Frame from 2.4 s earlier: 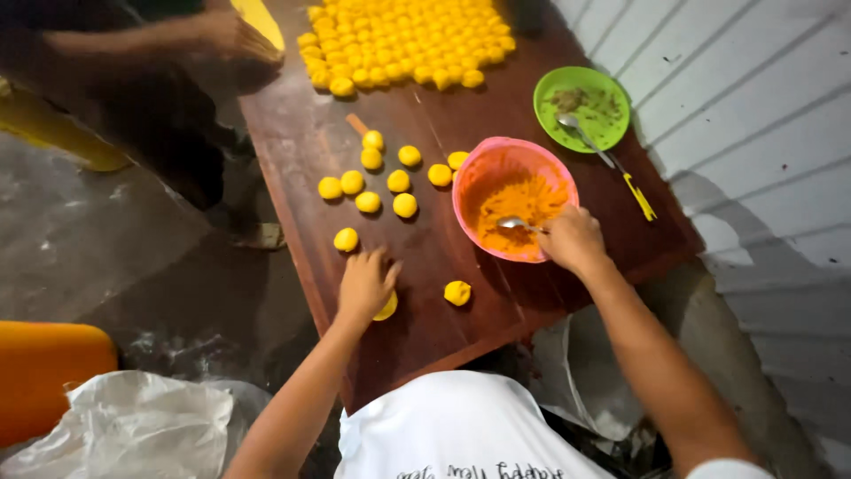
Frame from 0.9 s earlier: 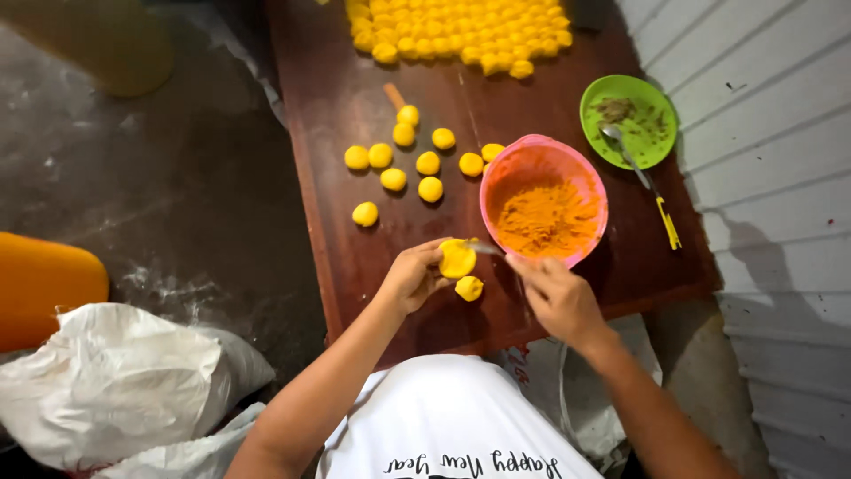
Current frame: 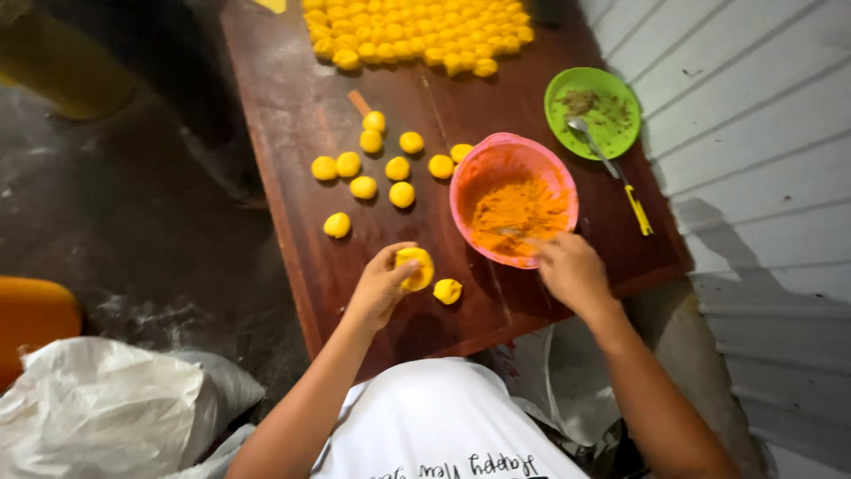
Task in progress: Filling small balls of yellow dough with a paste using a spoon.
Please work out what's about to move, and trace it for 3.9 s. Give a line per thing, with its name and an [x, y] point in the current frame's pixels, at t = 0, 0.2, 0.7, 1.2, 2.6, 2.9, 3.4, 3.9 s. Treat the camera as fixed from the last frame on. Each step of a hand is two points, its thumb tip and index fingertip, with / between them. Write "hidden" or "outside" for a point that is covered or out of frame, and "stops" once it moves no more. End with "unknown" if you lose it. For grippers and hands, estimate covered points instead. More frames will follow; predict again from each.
metal spoon: [525, 238] [527, 245] [529, 261] [517, 256] [466, 271] [474, 275] [516, 233] [516, 233]
yellow dough ball: [414, 269] [402, 273] [394, 273] [406, 272] [433, 267] [433, 275] [445, 278] [422, 292]
left hand: [418, 262]/[410, 244] [399, 261]/[398, 249] [389, 261]/[389, 251] [405, 259]/[403, 247] [405, 233]/[437, 248] [417, 239]/[433, 255] [449, 281]/[444, 243] [427, 317]/[416, 269]
right hand: [538, 259]/[536, 255] [528, 234]/[532, 222] [518, 228]/[523, 226] [539, 269]/[541, 263] [507, 290]/[482, 273] [519, 291]/[496, 277] [454, 292]/[452, 266] [433, 297]/[429, 271]

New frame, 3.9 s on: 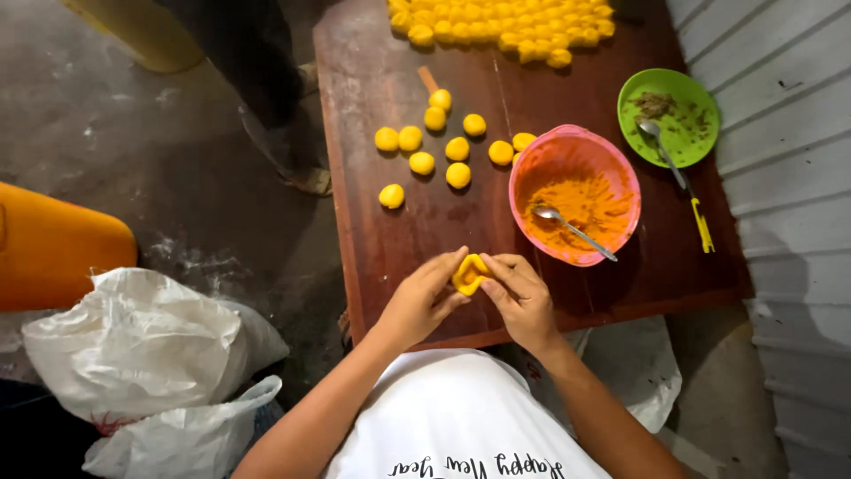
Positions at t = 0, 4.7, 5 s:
yellow dough ball: [469, 274] [399, 324] [425, 310]
left hand: [470, 300]/[468, 250] [432, 308]/[417, 295] [424, 305]/[433, 300]
right hand: [480, 281]/[480, 255] [463, 315]/[453, 296] [490, 307]/[484, 291]

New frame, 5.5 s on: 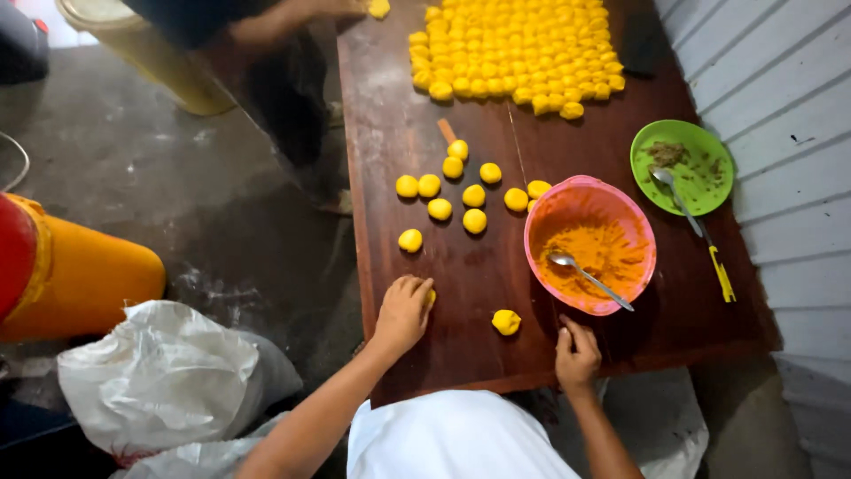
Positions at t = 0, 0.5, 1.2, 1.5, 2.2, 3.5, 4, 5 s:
metal spoon: [590, 279] [590, 279] [590, 279] [574, 286] [556, 247] [510, 298] [552, 301] [585, 279]
yellow dough ball: [428, 297] [409, 146] stops
yellow dough ball: [505, 322] [505, 322] [442, 301] [418, 322] [421, 319] [474, 296] [467, 296] [463, 314]
left hand: [429, 306]/[432, 282] [416, 151]/[407, 131] [444, 319]/[447, 286] [456, 289]/[452, 253] [427, 317]/[423, 294] [459, 280]/[473, 279] [455, 275]/[469, 278] [456, 319]/[462, 303]
right hand: [565, 333]/[564, 319] [548, 320]/[548, 318] [559, 317]/[553, 308] [584, 302]/[587, 292] [568, 265]/[570, 268] [541, 331]/[531, 323] [583, 323]/[568, 305] [469, 325]/[466, 303]

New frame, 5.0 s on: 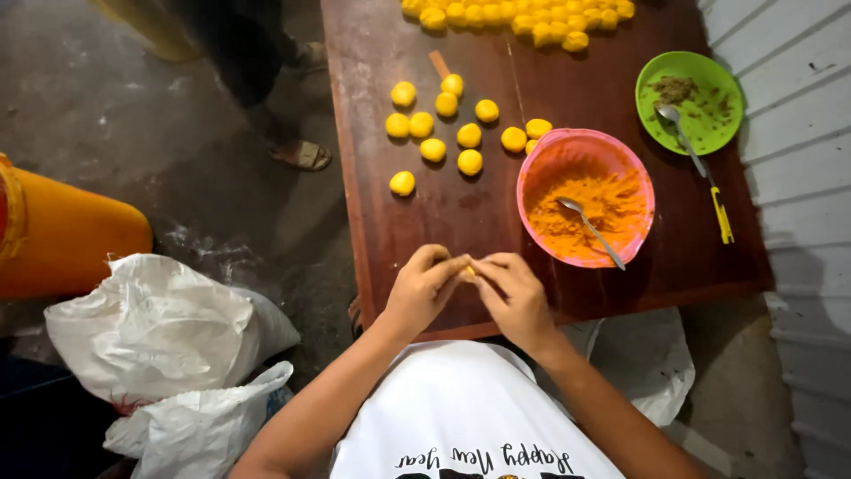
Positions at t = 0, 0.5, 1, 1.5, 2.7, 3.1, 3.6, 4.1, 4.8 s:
yellow dough ball: [469, 270] [452, 270] [448, 259] [391, 165] [384, 156] stops
yellow dough ball: hidden hidden hidden hidden [418, 102] [436, 259] [422, 281] [442, 287] [419, 252]
yellow dough ball: hidden hidden hidden hidden [409, 75] [421, 233] [414, 253] [462, 262] [498, 223]
yellow dough ball: hidden hidden hidden hidden [424, 74] [438, 228] [522, 234] [476, 192] [476, 192]
left hand: [463, 276]/[468, 259] [448, 275]/[454, 262] [442, 263]/[444, 260] [393, 172]/[393, 165] [397, 77]/[415, 76] [430, 237]/[433, 226] [428, 264]/[427, 245] [445, 297]/[446, 239] [426, 262]/[428, 240]
right hand: [476, 281]/[473, 258] [457, 278]/[455, 268] [486, 271]/[479, 263] [494, 272]/[486, 261] [495, 265]/[487, 256] [505, 245]/[518, 218] [516, 234]/[524, 220] [459, 262]/[466, 242] [507, 273]/[503, 259]

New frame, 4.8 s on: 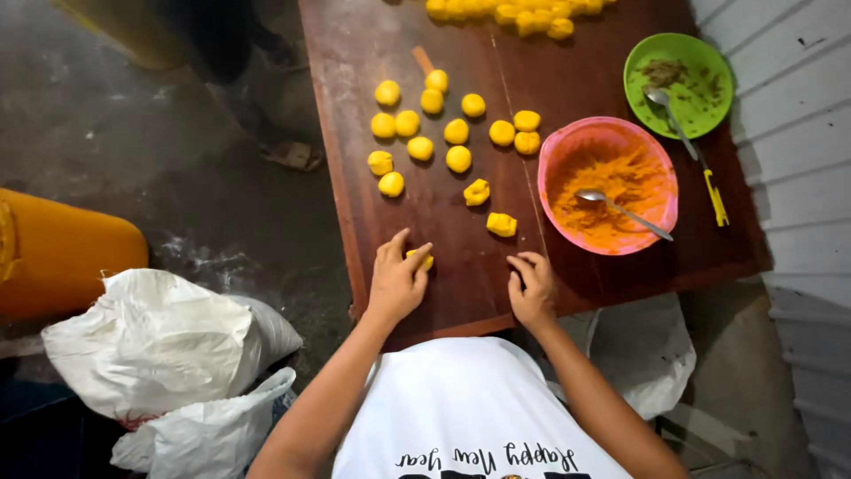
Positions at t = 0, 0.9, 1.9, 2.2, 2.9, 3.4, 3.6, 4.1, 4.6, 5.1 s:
metal spoon: [625, 213] [625, 213] [616, 222] [594, 226] [587, 237] [528, 248] [507, 264] [587, 238] [603, 221] [603, 221]
yellow dough ball: [420, 259] hidden [413, 268] [500, 270] [533, 260] [484, 250] [473, 256] [466, 256] [487, 263] [457, 276]
left hand: [428, 269]/[428, 246] [474, 245]/[471, 204] [419, 260]/[411, 238] [507, 262]/[503, 248] [540, 249]/[533, 237] [469, 238]/[479, 229] [458, 231]/[477, 236] [454, 231]/[465, 234] [482, 273]/[484, 232] [460, 292]/[457, 275]
right hand: [512, 274]/[507, 259] [523, 283]/[516, 270] [629, 226]/[631, 237] [610, 239]/[615, 247] [611, 239]/[594, 234] [563, 274]/[561, 284] [547, 275]/[516, 261] [604, 267]/[592, 248] [486, 293]/[498, 245] [464, 291]/[459, 274]

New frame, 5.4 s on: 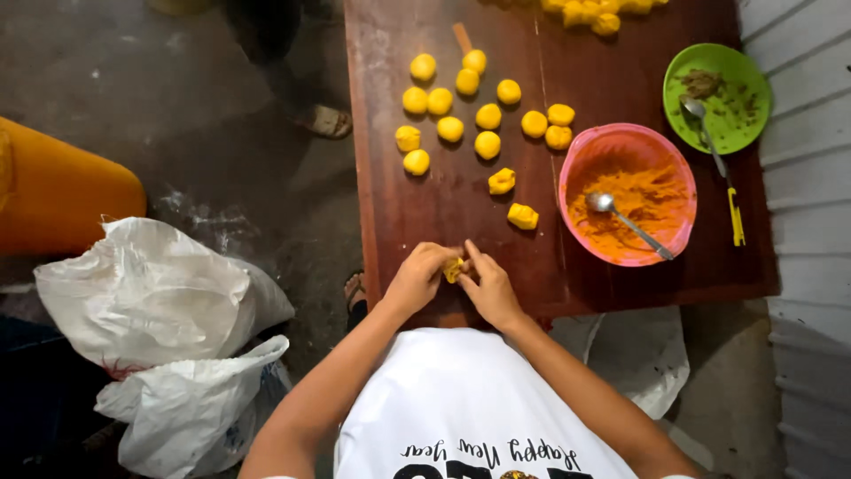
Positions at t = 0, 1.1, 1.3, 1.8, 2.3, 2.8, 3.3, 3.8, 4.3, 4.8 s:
metal spoon: [629, 225] [629, 225] [629, 225] [629, 225] [629, 225] [629, 225] [629, 225] [612, 217] [612, 233] [600, 233]
yellow dough ball: [455, 270] [447, 269] [460, 278] [454, 162] stops
yellow dough ball: [523, 216] [523, 216] [523, 216] [509, 209] [454, 238] [442, 239] [436, 251] [431, 262] [437, 240] [513, 248]
left hand: [444, 271]/[456, 253] [445, 276]/[438, 250] [459, 279]/[458, 278] [429, 213]/[441, 188] [442, 275]/[450, 222] [457, 250]/[448, 214] [490, 231]/[497, 189] [465, 224]/[468, 200] [426, 244]/[424, 231] [516, 246]/[511, 238]
right hand: [461, 280]/[466, 243] [466, 282]/[463, 262] [505, 281]/[500, 263] [505, 233]/[493, 207] [460, 252]/[470, 224] [517, 276]/[514, 260] [610, 260]/[617, 247] [621, 230]/[627, 236] [612, 243]/[620, 264] [612, 251]/[600, 240]

